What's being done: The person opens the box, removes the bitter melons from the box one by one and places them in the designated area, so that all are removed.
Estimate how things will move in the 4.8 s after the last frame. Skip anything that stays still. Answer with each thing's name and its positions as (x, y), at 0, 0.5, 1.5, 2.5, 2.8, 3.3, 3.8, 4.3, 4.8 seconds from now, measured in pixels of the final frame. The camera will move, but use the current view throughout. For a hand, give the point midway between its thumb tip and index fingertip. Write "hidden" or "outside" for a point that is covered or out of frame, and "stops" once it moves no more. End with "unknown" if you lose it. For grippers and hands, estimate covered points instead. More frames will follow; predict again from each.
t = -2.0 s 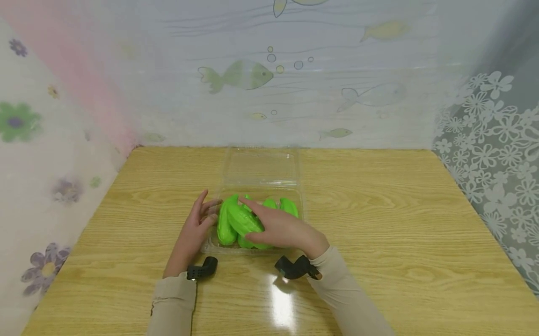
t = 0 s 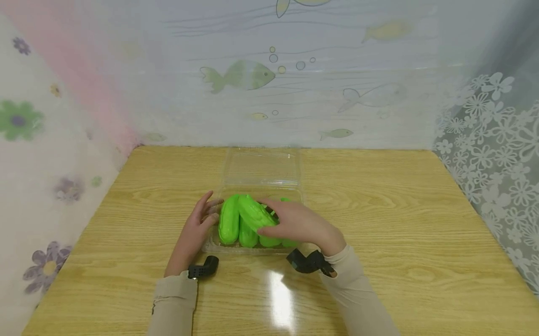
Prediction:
green bitter melon: (257, 216) (265, 198) (290, 186) (310, 180) (314, 180) (321, 184) (328, 181) (329, 184) (332, 179)
right hand: (254, 215) (261, 197) (286, 182) (305, 175) (310, 175) (319, 179) (326, 176) (326, 179) (330, 175)

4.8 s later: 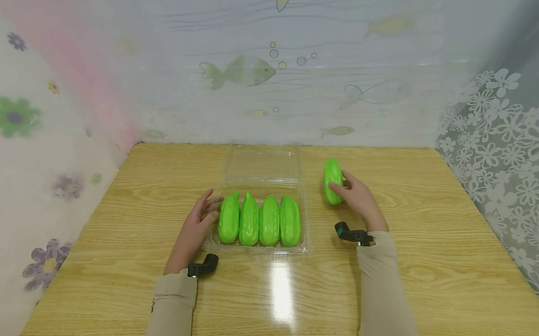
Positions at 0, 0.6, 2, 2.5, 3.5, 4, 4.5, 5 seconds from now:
green bitter melon: (334, 181) (336, 180) (337, 185) (320, 171) (319, 171) (324, 173) stops
left hand: (213, 202) (213, 199) (213, 198) (213, 182) stops
right hand: (331, 177) (338, 175) (341, 177) (334, 171) (339, 168) (344, 164) (345, 158) (337, 153)

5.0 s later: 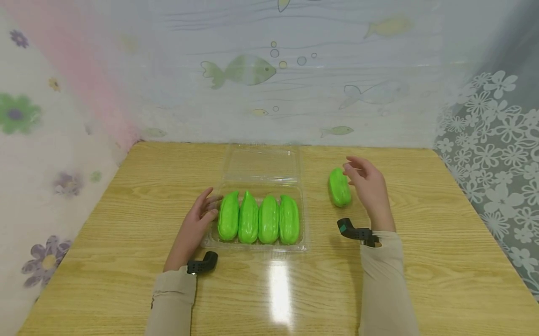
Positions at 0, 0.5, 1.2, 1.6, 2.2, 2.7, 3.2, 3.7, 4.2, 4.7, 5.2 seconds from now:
green bitter melon: (288, 220) (288, 220) (288, 220) (288, 220) (288, 220) (288, 220) (288, 220) (288, 220) (291, 231) stops
right hand: (344, 161) (332, 161) (311, 165) (296, 172) (288, 177) (283, 181) (278, 193) (281, 209) (282, 220) (280, 221) (277, 220)

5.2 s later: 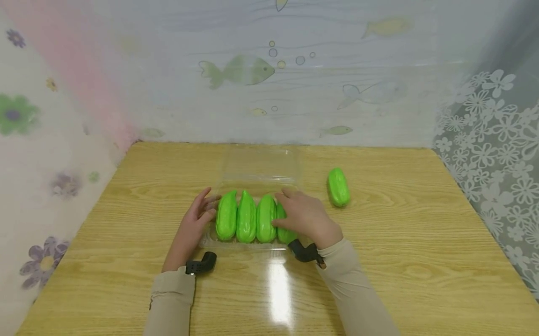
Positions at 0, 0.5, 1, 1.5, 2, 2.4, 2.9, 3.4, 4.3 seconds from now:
green bitter melon: (286, 221) (284, 218) (284, 217) (285, 219) (286, 218) (286, 217) (285, 217) (283, 217) (299, 200)
right hand: (271, 209) (272, 209) (272, 205) (276, 202) (275, 199) (275, 198) (273, 200) (272, 202) (290, 180)

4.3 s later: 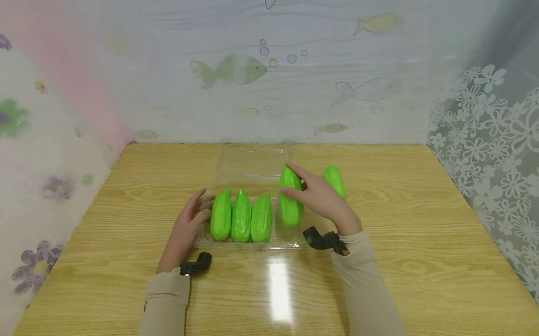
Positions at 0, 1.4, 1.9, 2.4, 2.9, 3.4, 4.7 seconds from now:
green bitter melon: (291, 195) (305, 183) (315, 169) (322, 168) (336, 165) (344, 167) (349, 167)
left hand: (205, 199) (205, 194) (203, 182) stops
right hand: (280, 175) (299, 162) (311, 149) (318, 148) (334, 147) (345, 146) (360, 155)

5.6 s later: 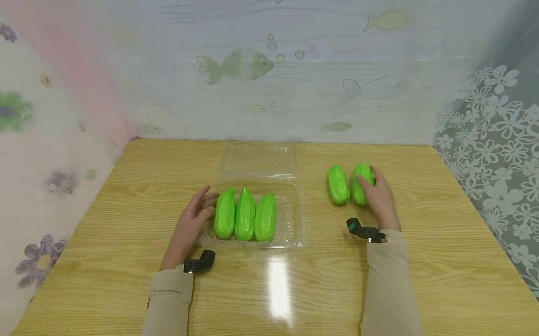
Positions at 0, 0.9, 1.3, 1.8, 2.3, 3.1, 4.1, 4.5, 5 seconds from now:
green bitter melon: (362, 184) (358, 185) (359, 187) (369, 195) stops
right hand: (364, 169) (361, 171) (365, 171) (383, 170) (384, 165) (345, 165) (302, 179) (289, 190) (281, 204)

